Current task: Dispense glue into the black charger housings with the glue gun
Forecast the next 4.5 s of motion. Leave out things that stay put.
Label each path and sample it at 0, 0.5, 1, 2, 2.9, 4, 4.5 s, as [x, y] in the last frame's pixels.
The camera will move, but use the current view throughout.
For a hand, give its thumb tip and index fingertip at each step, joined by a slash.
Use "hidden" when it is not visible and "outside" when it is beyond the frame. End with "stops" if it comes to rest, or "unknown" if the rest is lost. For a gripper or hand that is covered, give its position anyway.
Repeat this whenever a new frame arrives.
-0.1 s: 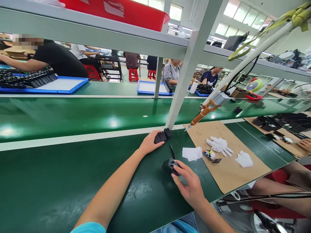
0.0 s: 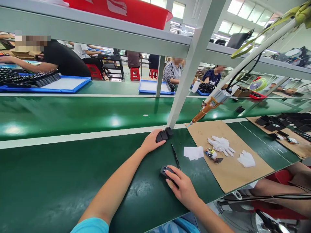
black charger: [167, 173] [174, 141] [175, 147] [175, 151] [171, 154] [156, 163] [153, 169]
left hand: [164, 141]/[163, 131] [164, 142]/[162, 129] [163, 142]/[162, 130] [163, 141]/[163, 130] [163, 142]/[162, 128] [160, 137]/[158, 125] [163, 140]/[161, 128]
right hand: [171, 180]/[167, 172] [176, 140]/[172, 138] [178, 143]/[173, 142] [175, 148]/[169, 147] [173, 145]/[167, 147] [155, 170]/[154, 157] [161, 155]/[158, 146]

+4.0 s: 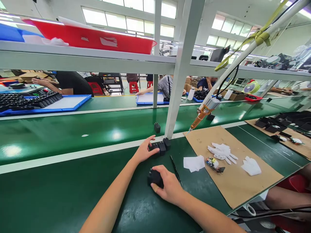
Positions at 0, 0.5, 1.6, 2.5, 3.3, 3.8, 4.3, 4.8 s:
black charger: [155, 178] [152, 186] stops
left hand: [158, 149]/[155, 136] [162, 152]/[159, 139] [139, 137]/[140, 134] [160, 155]/[156, 138] [160, 155]/[155, 137] [159, 155]/[155, 138] [155, 153]/[155, 139] [155, 146]/[157, 143]
right hand: [154, 186]/[152, 171] [158, 168]/[156, 159] [154, 159]/[146, 144] [171, 154]/[163, 137] [167, 154]/[162, 137] [166, 155]/[162, 143] [167, 146]/[162, 141] [165, 145]/[162, 143]

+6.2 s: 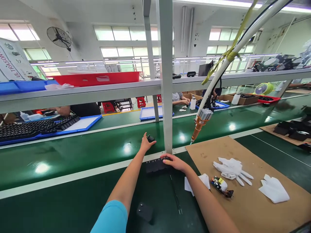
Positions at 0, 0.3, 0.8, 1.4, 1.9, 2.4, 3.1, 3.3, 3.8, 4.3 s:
row of black chargers: [157, 166] [157, 166] [155, 167] [158, 166] [157, 165] [119, 166] [112, 163] [112, 162] [106, 169] [102, 173]
black charger: [151, 138] [145, 141] [136, 175] hidden hidden hidden hidden hidden hidden hidden
left hand: [155, 141]/[146, 133] [149, 144]/[143, 137] [143, 177]/[144, 163] [157, 176]/[154, 161] [157, 171]/[153, 158] [89, 167]/[124, 144] [81, 164]/[113, 142] [80, 163]/[112, 141] [89, 159]/[109, 148] [71, 179]/[107, 151]

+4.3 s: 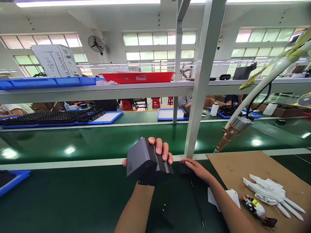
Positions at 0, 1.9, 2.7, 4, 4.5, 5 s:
row of black chargers: [147, 163] [133, 160] [138, 156] [135, 160] [143, 160] [151, 154]
pair of black chargers: [186, 168] [222, 163] [228, 162] [220, 169] [223, 176] [203, 163]
left hand: [121, 163]/[152, 144] [132, 141]/[133, 141] [140, 145]/[138, 145] [127, 140]/[136, 140] [143, 144]/[147, 142] [131, 166]/[154, 141]
right hand: [186, 161]/[181, 160] [239, 150]/[227, 144] [241, 148]/[232, 143] [231, 151]/[221, 150] [235, 160]/[228, 165] [202, 162]/[189, 157]

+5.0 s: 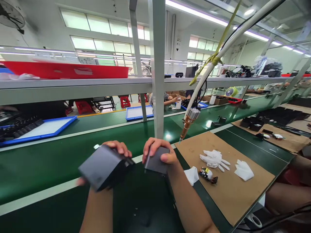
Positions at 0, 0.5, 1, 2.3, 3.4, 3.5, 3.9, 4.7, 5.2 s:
row of black chargers: [106, 167] [134, 157] [143, 161] [156, 179] [154, 180] [156, 184] [157, 189] [145, 173] [143, 166]
pair of black chargers: [157, 161] [147, 156] [151, 162] hidden hidden hidden hidden hidden hidden
left hand: [71, 194]/[110, 150] [140, 162]/[136, 153] [145, 168]/[143, 158] [169, 182]/[157, 163] [167, 183]/[155, 164] [167, 186]/[158, 168] [166, 191]/[161, 177] [159, 194]/[143, 154] [149, 168]/[147, 147]
right hand: [160, 158]/[149, 157] [143, 162]/[143, 155] [145, 168]/[145, 158] [157, 146]/[146, 151] unknown

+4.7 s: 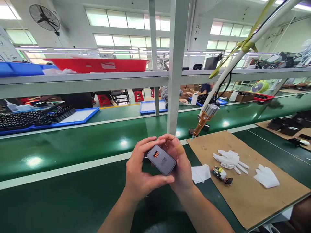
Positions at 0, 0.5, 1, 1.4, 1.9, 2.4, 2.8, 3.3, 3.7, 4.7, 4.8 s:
row of black chargers: [161, 160] [157, 154] [160, 153] stops
black charger: hidden hidden [179, 137] [179, 137] hidden hidden hidden [138, 144] [134, 144] [128, 143] [125, 139]
black charger: hidden hidden [186, 131] [186, 131] [186, 131] [186, 131] [166, 133] [149, 134] [141, 135] [120, 139] [119, 133]
left hand: [174, 180]/[160, 143] [163, 157]/[161, 138] [161, 161]/[160, 146] [160, 160]/[160, 147] [158, 154]/[156, 142] [144, 145]/[142, 140] [144, 148]/[143, 140] [144, 147]/[138, 137] [142, 147]/[138, 139] [137, 143]/[132, 136] [135, 137]/[131, 133]
right hand: [174, 138]/[162, 140] [170, 133]/[169, 132] [165, 144]/[162, 144] [164, 143]/[162, 144] [162, 142]/[161, 138] [157, 140]/[159, 138] [152, 145]/[150, 140] [158, 133]/[159, 129] [152, 137]/[153, 133] [141, 143]/[140, 136] [141, 136]/[141, 130]

